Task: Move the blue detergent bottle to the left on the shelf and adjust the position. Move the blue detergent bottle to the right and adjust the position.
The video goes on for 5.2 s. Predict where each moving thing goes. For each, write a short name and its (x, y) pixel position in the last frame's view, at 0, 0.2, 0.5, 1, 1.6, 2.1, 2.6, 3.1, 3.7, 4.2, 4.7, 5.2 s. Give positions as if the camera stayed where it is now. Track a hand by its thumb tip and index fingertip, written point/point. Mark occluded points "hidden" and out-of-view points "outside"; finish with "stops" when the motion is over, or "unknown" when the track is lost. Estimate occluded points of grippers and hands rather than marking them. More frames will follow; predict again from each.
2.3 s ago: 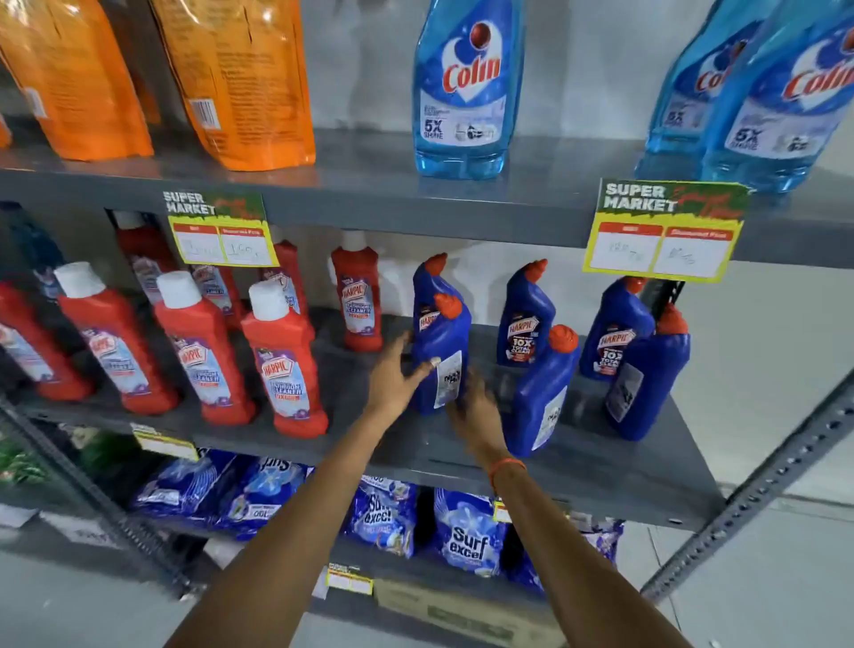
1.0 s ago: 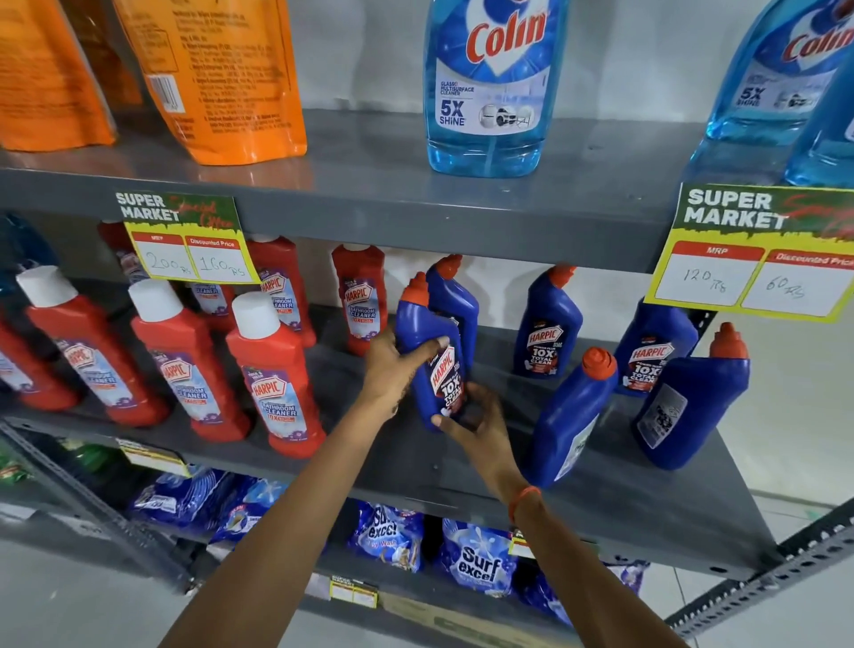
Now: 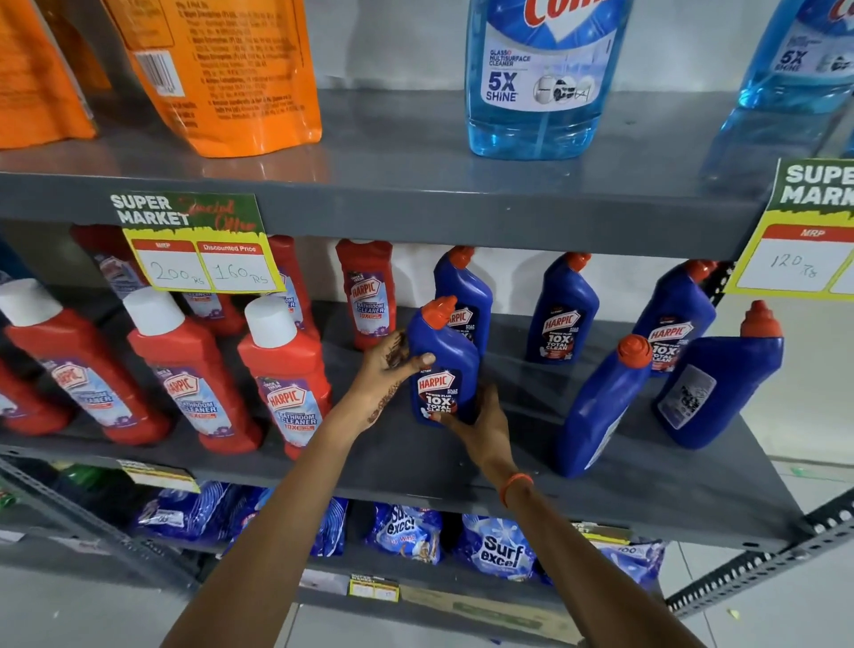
blue Harpic bottle with orange cap: (600, 409) (600, 409) (600, 409) (601, 405) (607, 370) (580, 385) (572, 393) (602, 400) stops
blue Harpic bottle with orange cap: (715, 382) (715, 382) (715, 382) (715, 382) (715, 382) (715, 382) (715, 382) (717, 373) (696, 370) (702, 371) (719, 373) (679, 387)
left hand: (430, 360)/(430, 333) (432, 360)/(430, 331) (468, 346)/(419, 294) (621, 417)/(590, 380) (634, 378)/(609, 337) (589, 373)/(575, 340) (565, 392)/(560, 352) (676, 390)/(611, 305) (716, 383)/(699, 351) (750, 355)/(711, 348) (727, 347)/(733, 340) (710, 378)/(684, 355)
right hand: (436, 416)/(465, 385) (435, 416)/(465, 389) (502, 383)/(521, 336) (613, 447)/(621, 415) (592, 434)/(597, 391) (563, 447)/(584, 394) (552, 445)/(576, 403) (686, 425)/(732, 388) (689, 418)/(702, 404) (708, 422)/(741, 381) (749, 437)/(723, 401) (700, 424)/(705, 384)

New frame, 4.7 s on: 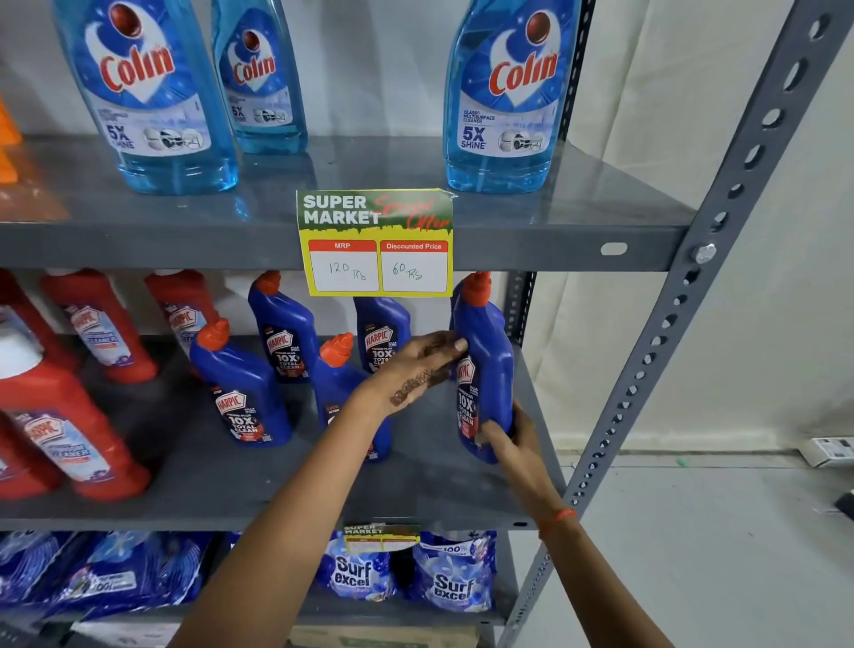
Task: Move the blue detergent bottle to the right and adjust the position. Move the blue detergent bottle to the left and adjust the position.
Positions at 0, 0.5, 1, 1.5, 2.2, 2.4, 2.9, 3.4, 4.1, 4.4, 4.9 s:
blue Harpic bottle with orange cap: (342, 394) (342, 394) (342, 394) (342, 394) (342, 394) (342, 394) (342, 394) (351, 402) (368, 428) (365, 434) (340, 444)
blue Harpic bottle with orange cap: (483, 371) (470, 387) (471, 387) (491, 405) (498, 429) (498, 428) (508, 436) stops
left hand: (464, 347)/(474, 341) (468, 376)/(457, 357) (472, 421)/(461, 393) (490, 454)/(481, 425) (496, 483)/(480, 450) (497, 481)/(478, 445) (365, 433)/(378, 423) (343, 434)/(326, 405) (355, 470)/(350, 449) (356, 476)/(349, 451) (318, 452)/(291, 398)
right hand: (479, 423)/(482, 395) (482, 419)/(484, 382) (497, 428)/(491, 405) (519, 453)/(513, 429) (518, 479)/(514, 461) (517, 476)/(515, 461) (437, 484)/(478, 424) (370, 439)/(392, 414) (383, 466)/(387, 449) (379, 471)/(375, 453) (362, 415)/(392, 379)

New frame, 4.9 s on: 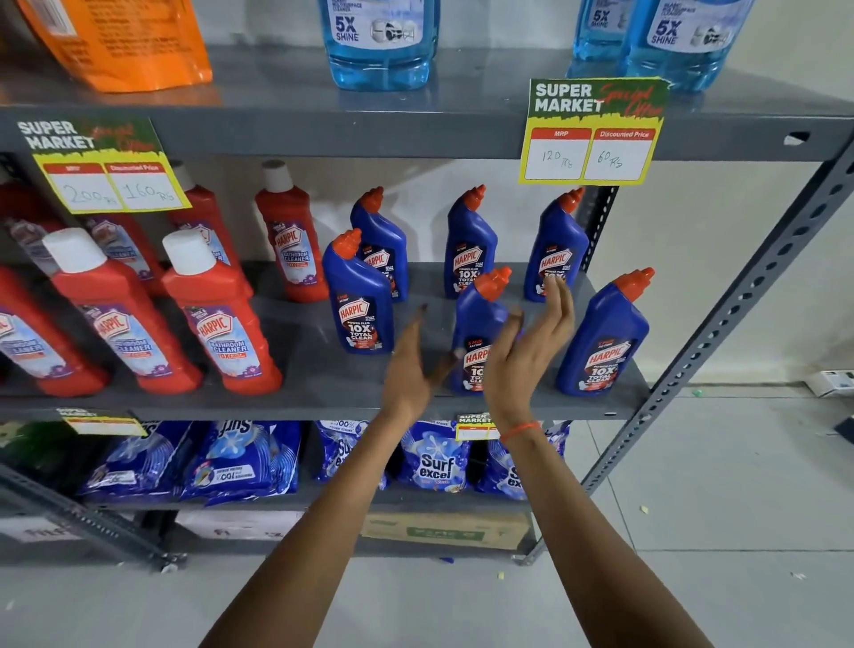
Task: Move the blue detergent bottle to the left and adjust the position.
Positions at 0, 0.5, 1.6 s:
blue Harpic bottle with orange cap: (359, 297) (361, 296) (366, 333)
left hand: (461, 343)/(423, 301) (354, 320)/(336, 305) (357, 383)/(349, 368)
right hand: (514, 306)/(541, 275) (380, 327)/(395, 298) (387, 385)/(395, 345)

